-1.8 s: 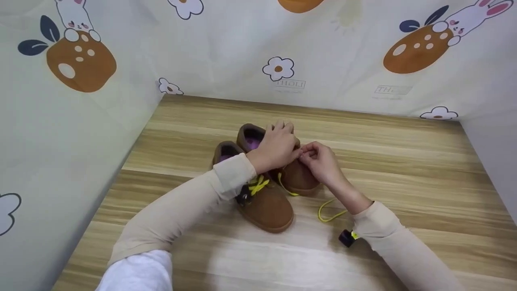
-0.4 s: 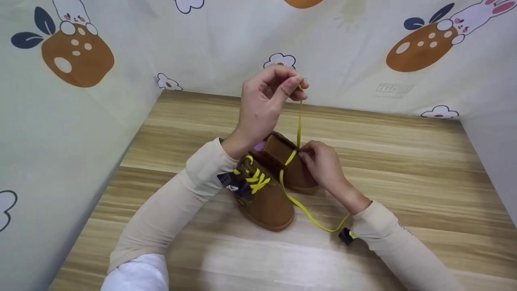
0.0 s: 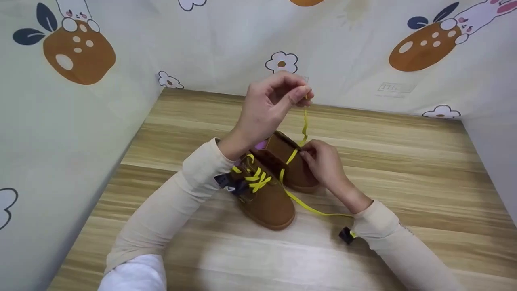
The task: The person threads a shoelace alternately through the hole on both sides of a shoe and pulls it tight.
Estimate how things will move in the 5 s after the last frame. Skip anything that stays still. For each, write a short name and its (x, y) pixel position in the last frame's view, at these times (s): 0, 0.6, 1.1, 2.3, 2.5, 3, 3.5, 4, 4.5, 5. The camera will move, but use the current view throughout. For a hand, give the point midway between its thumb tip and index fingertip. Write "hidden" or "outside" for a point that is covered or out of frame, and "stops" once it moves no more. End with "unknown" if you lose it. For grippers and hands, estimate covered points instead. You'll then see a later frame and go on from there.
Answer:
yellow shoelace: (292, 158) (295, 162) (297, 167) (302, 166) (298, 153) (296, 158) (296, 157) (295, 158) (299, 159) (289, 157)
left hand: (305, 93) (285, 149) (280, 196) (283, 176) (288, 150) (286, 149) (281, 157) (275, 169) (283, 163) (276, 128)

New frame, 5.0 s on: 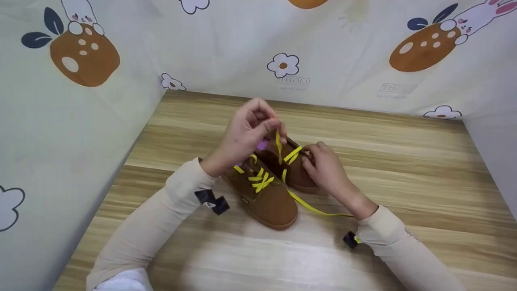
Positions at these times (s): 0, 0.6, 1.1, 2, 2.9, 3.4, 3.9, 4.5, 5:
yellow shoelace: (291, 157) (291, 157) (290, 155) (289, 159) (290, 190) (297, 161) (292, 159) stops
left hand: (278, 128) (281, 123) (266, 99) (260, 144) (293, 164) (298, 143) (302, 139) (283, 150) (285, 145)
right hand: (299, 156) (288, 156) (287, 157) (288, 157) (331, 215) (308, 168) (297, 155) (293, 145) (296, 144)

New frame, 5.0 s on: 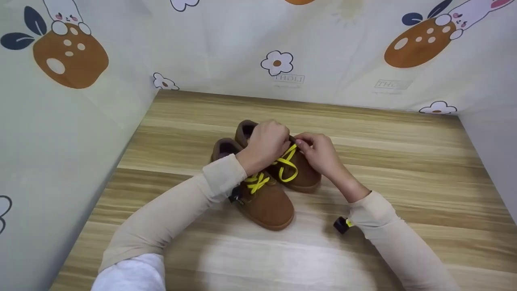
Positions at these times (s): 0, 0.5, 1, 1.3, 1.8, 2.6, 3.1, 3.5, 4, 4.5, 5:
left hand: (280, 144) (288, 138) (293, 143) (298, 113) (261, 140) (262, 121) (253, 123) (248, 134) (265, 168) (265, 162) (273, 150)
right hand: (291, 143) (294, 143) (296, 149) (294, 151) stops

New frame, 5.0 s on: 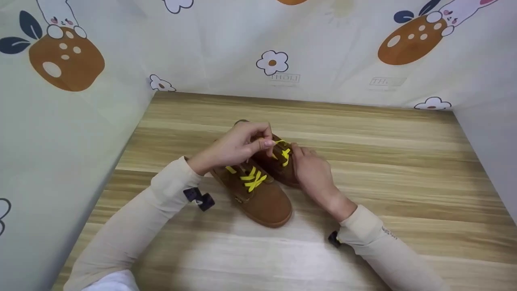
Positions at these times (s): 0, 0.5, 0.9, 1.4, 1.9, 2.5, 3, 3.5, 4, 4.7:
yellow shoelace: (284, 153) (279, 151) (278, 151) (276, 150) (273, 151) (269, 160) (271, 162) (279, 156) stops
left hand: (269, 148) (250, 133) (259, 117) (252, 84) (256, 80) (271, 126) (275, 144) (269, 142) (271, 141) (270, 137)
right hand: (292, 152) (293, 153) (293, 153) (289, 150) (280, 138) (272, 141) (274, 138) stops

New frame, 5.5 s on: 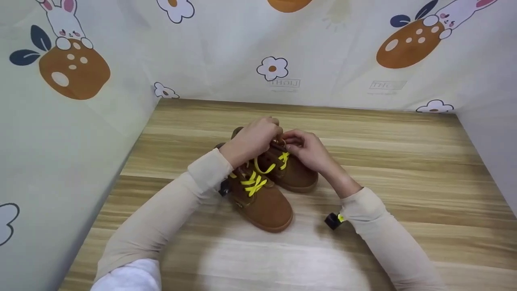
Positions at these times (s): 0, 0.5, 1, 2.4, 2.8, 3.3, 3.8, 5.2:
left hand: (271, 141) (272, 142) (280, 140) (278, 143) (277, 142) (276, 144) (257, 135) (270, 150)

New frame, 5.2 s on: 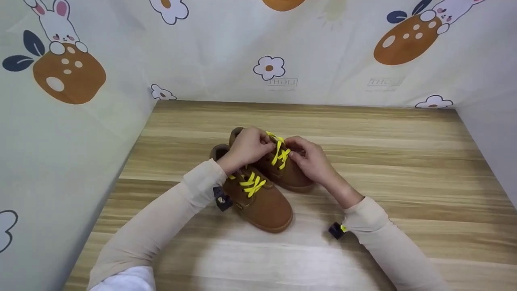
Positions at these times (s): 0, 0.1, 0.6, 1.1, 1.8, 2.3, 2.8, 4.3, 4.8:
left hand: (268, 150) (266, 147) (258, 144) (239, 143) (249, 150) (261, 151) (263, 159) (269, 155) (264, 155)
right hand: (283, 150) (283, 151) (285, 151) (284, 150) (282, 129) (284, 114) (266, 157) (290, 149) (288, 154)

